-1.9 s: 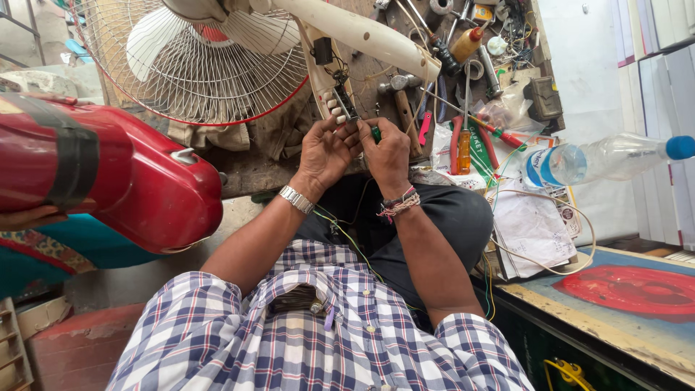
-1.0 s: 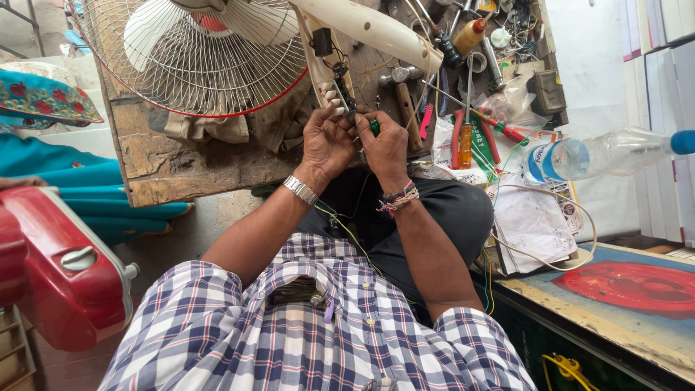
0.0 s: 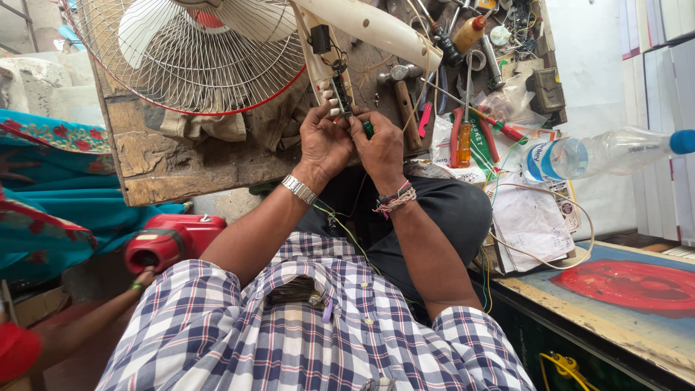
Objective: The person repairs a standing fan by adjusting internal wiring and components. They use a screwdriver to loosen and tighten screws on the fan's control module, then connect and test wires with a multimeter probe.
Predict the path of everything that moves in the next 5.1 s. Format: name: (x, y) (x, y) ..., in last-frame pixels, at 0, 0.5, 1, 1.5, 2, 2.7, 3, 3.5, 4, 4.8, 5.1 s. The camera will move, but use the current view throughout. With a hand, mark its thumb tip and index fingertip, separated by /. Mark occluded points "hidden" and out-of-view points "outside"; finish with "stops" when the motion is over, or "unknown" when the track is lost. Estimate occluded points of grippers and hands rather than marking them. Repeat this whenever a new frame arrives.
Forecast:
green-handled screwdriver: (367, 127) (366, 129) (361, 132) (365, 130) (362, 131) (365, 131) (367, 131) (368, 131) (367, 132) (374, 130) (385, 129)
fan push-button switch module: (336, 95) (335, 97) (335, 97) (335, 99) (336, 98) (337, 97) (337, 99) (338, 98) (339, 99) (343, 102) (315, 120)
left hand: (326, 96)/(351, 97) (324, 105)/(348, 101) (329, 106)/(338, 108) (317, 89)/(352, 89) (324, 86)/(348, 91) (332, 106)/(347, 103) (322, 103)/(353, 104) (323, 104)/(352, 101) (333, 107)/(350, 107) (336, 120)/(358, 123) (335, 161)/(342, 158)
right hand: (347, 112)/(357, 115) (347, 115)/(356, 115) (343, 119)/(354, 121) (346, 117)/(355, 118) (347, 123)/(356, 124) (348, 120)/(356, 121) (349, 119)/(356, 120) (351, 120)/(360, 121) (350, 120)/(360, 122) (360, 119)/(371, 121) (371, 123)/(382, 122)

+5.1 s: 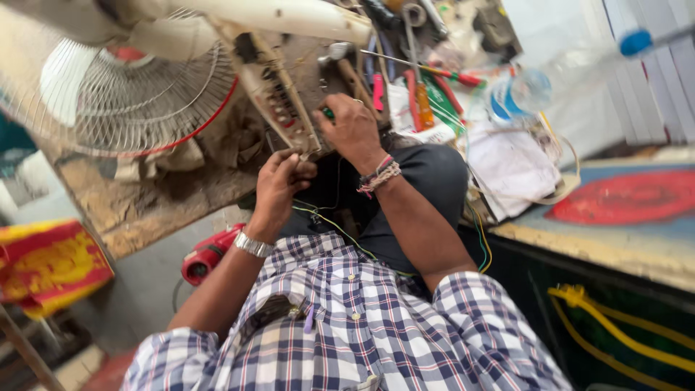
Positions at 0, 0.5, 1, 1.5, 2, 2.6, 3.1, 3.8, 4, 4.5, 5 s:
green-handled screwdriver: (327, 111) (496, 150) (501, 167) outside outside outside outside outside outside outside outside
green and yellow twisted wire: (353, 239) (402, 294) (398, 311) outside outside outside outside outside outside outside outside
left hand: (292, 155)/(299, 150) (341, 205)/(346, 200) (368, 222)/(371, 210) (557, 383)/(557, 372) outside outside outside outside outside outside (473, 289)/(483, 279)
right hand: (311, 109)/(322, 105) (479, 140)/(489, 142) (483, 153)/(493, 155) outside outside outside outside outside outside outside outside

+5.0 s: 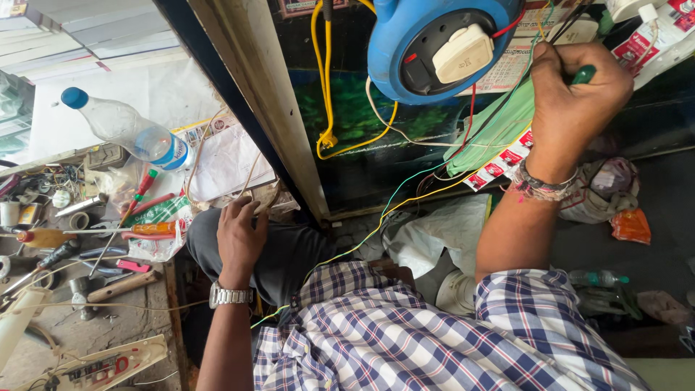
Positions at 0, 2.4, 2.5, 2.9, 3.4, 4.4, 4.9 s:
green-handled screwdriver: (583, 75) hidden hidden (218, 295) (105, 300) (115, 321) (128, 309)
green and yellow twisted wire: (387, 212) hidden (200, 323) stops
left hand: (264, 213)/(257, 202) (262, 212)/(253, 205) (264, 213)/(256, 206) (267, 232)/(258, 219) (185, 316)/(185, 309) (59, 368)/(67, 359) (50, 374)/(64, 359)

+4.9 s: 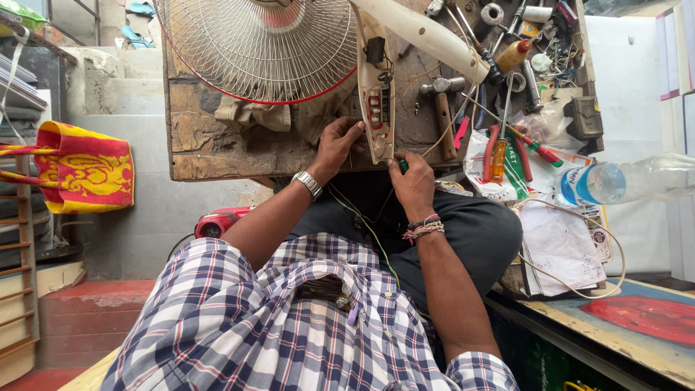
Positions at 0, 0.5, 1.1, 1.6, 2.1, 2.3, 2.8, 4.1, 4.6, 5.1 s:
green-handled screwdriver: (403, 165) (404, 167) (399, 172) (392, 172) (393, 174) (393, 173) (394, 174) outside outside outside
green and yellow twisted wire: (386, 256) (386, 256) (386, 256) (386, 256) (386, 256) (386, 256) (386, 256) (386, 256) outside (422, 384)
left hand: (369, 114)/(374, 116) (365, 116)/(370, 117) (323, 144)/(314, 118) stops
right hand: (389, 158)/(396, 153) (392, 159)/(398, 155) (388, 169)/(394, 161) (382, 171)/(388, 164) (382, 173)/(390, 166) (383, 173)/(389, 167) (383, 173)/(390, 166) outside outside outside

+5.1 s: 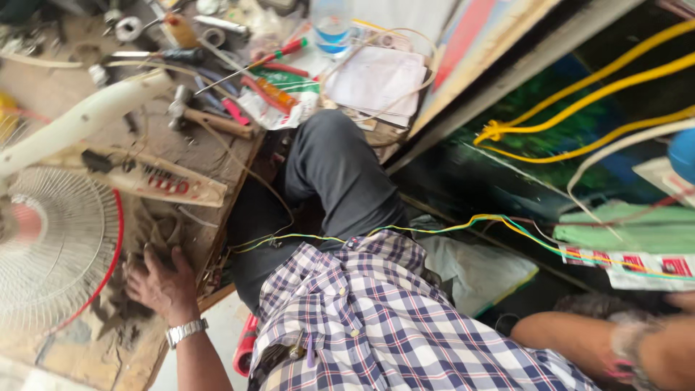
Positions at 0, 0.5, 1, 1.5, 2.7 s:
green-handled screwdriver: (477, 124) (252, 30) (208, 131) (195, 131) (197, 141)
green and yellow twisted wire: (413, 229) (310, 202) stops
left hand: (178, 248)/(148, 248) (178, 229)/(145, 228) (170, 207)/(145, 205) (158, 141)/(131, 136) (179, 135)/(155, 142)
right hand: (638, 255)/(645, 255) (232, 31)/(239, 16) (201, 144)/(205, 130) (187, 142)/(194, 131) (190, 145)/(187, 136)

